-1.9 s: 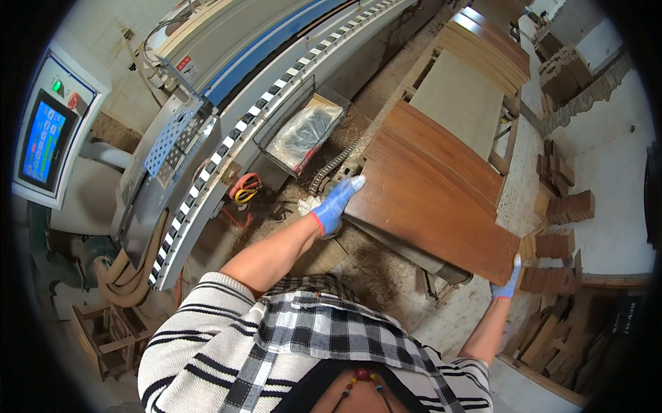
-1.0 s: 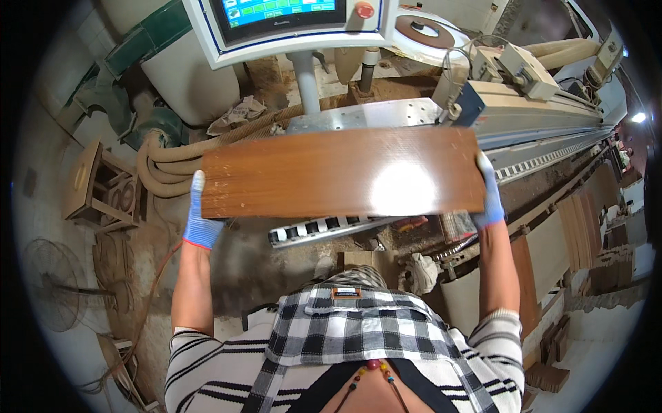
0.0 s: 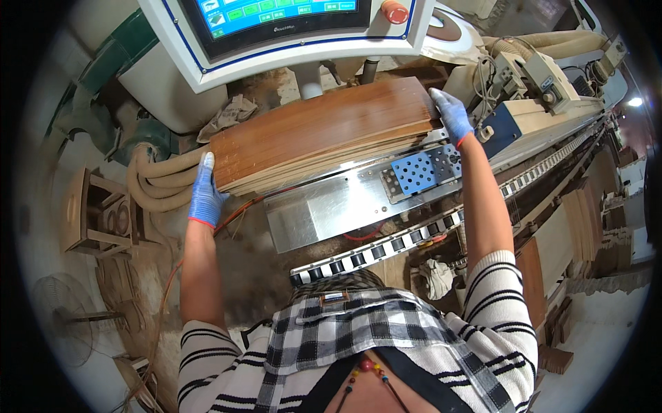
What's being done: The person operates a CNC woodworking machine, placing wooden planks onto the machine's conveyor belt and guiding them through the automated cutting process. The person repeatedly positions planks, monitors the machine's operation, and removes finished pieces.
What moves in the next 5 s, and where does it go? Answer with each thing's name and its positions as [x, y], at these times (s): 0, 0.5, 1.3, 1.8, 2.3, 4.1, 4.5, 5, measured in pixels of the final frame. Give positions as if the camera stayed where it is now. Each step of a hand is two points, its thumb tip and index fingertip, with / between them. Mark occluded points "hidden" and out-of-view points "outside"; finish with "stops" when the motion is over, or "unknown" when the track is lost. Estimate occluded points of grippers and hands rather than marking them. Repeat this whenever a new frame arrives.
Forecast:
brown wooden plank: hidden [292, 164] [350, 187] [373, 181] [415, 180] hidden hidden hidden
brown wooden plank: hidden [325, 118] [325, 118] [325, 118] [325, 118] [344, 190] stops
left hand: [208, 155]/[220, 152] [182, 218]/[190, 210] [287, 230]/[268, 210] [315, 222]/[294, 207] [366, 202]/[350, 181] [349, 218]/[337, 182] [283, 238]/[260, 217] [278, 234]/[258, 220]
right hand: [428, 92]/[425, 93] [399, 149]/[396, 133] [469, 202]/[477, 190] [486, 191]/[481, 202] [482, 190]/[482, 207] stops

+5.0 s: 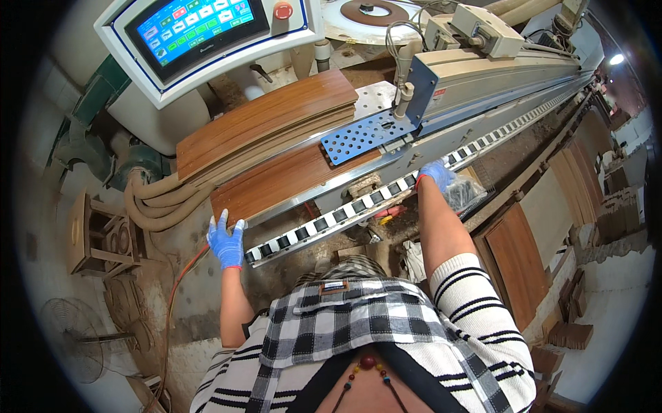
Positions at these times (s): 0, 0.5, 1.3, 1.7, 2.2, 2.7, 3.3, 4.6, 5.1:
brown wooden plank: [295, 178] [294, 177] [311, 171] [329, 165] [361, 153] [361, 153] hidden hidden hidden
brown wooden plank: [266, 117] [266, 117] [266, 117] [266, 117] [267, 117] [263, 122] [267, 227] [294, 178] [294, 178]
left hand: [241, 222]/[224, 211] [240, 222]/[224, 212] [261, 213]/[246, 202] [286, 202]/[271, 190] [271, 145]/[253, 110] [262, 153]/[249, 105] [264, 264]/[247, 219] [243, 223]/[221, 210] [242, 222]/[221, 210]

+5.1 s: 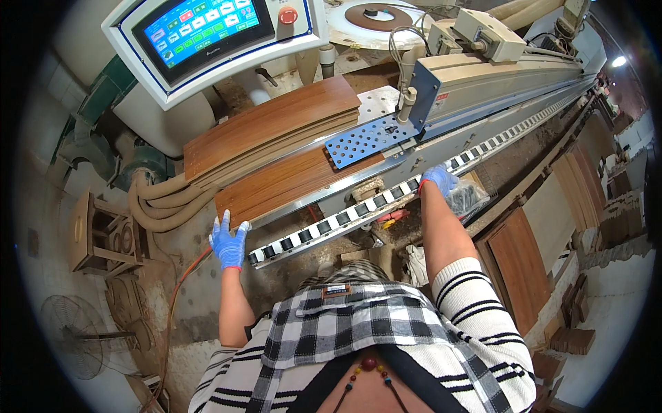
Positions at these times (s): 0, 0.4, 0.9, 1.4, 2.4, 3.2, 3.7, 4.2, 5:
brown wooden plank: [298, 181] [299, 181] [304, 178] [329, 170] [390, 155] hidden hidden hidden hidden
brown wooden plank: [271, 121] [271, 121] [271, 121] [271, 121] [272, 119] [271, 218] [296, 180] stops
left hand: [246, 224]/[225, 211] [247, 223]/[226, 211] [254, 221]/[236, 207] [281, 209]/[266, 195] [273, 146]/[260, 102] [270, 249]/[255, 207] [301, 199]/[286, 178] [245, 226]/[224, 212] [245, 225]/[224, 214]

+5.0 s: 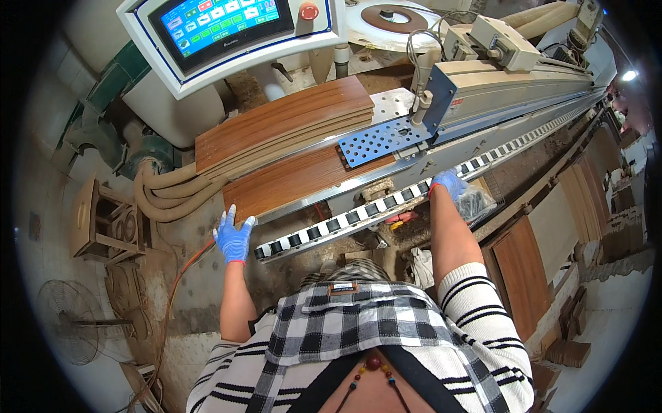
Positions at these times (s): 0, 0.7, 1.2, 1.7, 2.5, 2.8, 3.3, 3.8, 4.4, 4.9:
brown wooden plank: [307, 178] [308, 177] [330, 171] [364, 163] [411, 150] [411, 150] hidden hidden hidden hidden
brown wooden plank: [283, 117] [283, 117] [283, 117] [283, 117] [280, 123] [258, 185] [304, 190] [310, 174] stops
left hand: [253, 219]/[232, 207] [254, 218]/[233, 206] [277, 210]/[259, 196] [321, 190]/[303, 173] [281, 152]/[269, 104] [250, 224]/[234, 172] [309, 215]/[301, 180] [280, 208]/[255, 186] [260, 216]/[239, 202] [259, 217]/[238, 202]

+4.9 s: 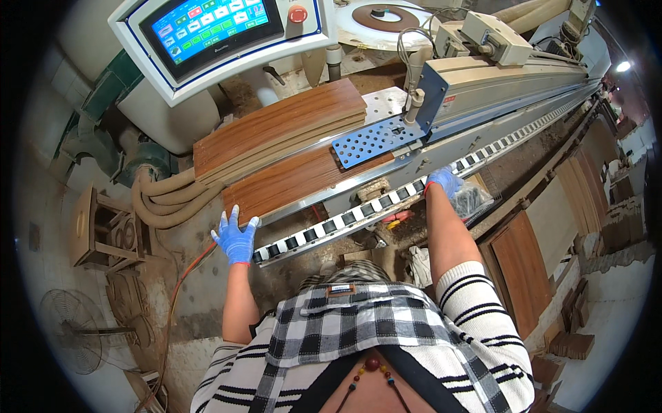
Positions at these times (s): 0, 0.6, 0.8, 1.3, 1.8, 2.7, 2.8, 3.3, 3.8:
brown wooden plank: [306, 179] [306, 179] [307, 179] [322, 174] [356, 163] [407, 151] [407, 151] hidden hidden
brown wooden plank: [279, 121] [279, 121] [279, 121] [279, 121] [279, 121] [266, 138] [258, 160] [287, 211] [306, 177]
left hand: [256, 220]/[235, 207] [256, 220]/[234, 208] [256, 220]/[234, 207] [274, 211]/[252, 198] [319, 190]/[299, 175] [269, 170]/[254, 121] [256, 195]/[239, 144] [288, 242]/[275, 200] [305, 201]/[287, 177]

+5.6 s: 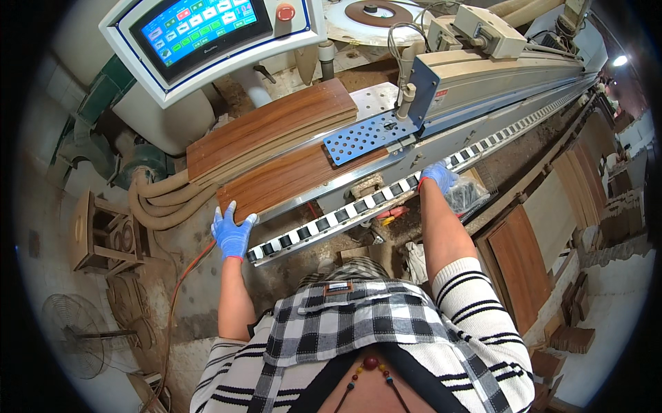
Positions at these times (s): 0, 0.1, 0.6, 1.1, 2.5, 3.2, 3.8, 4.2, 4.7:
brown wooden plank: [300, 178] [305, 176] [332, 166] [361, 155] hidden hidden hidden hidden hidden
brown wooden plank: [271, 123] [271, 123] [271, 123] [271, 123] [285, 195] [299, 176] stops
left hand: [253, 216]/[231, 203] [258, 215]/[236, 201] [290, 200]/[266, 184] [289, 157]/[274, 140] [285, 225]/[271, 186] [265, 216]/[239, 197] [258, 218]/[232, 203] stops

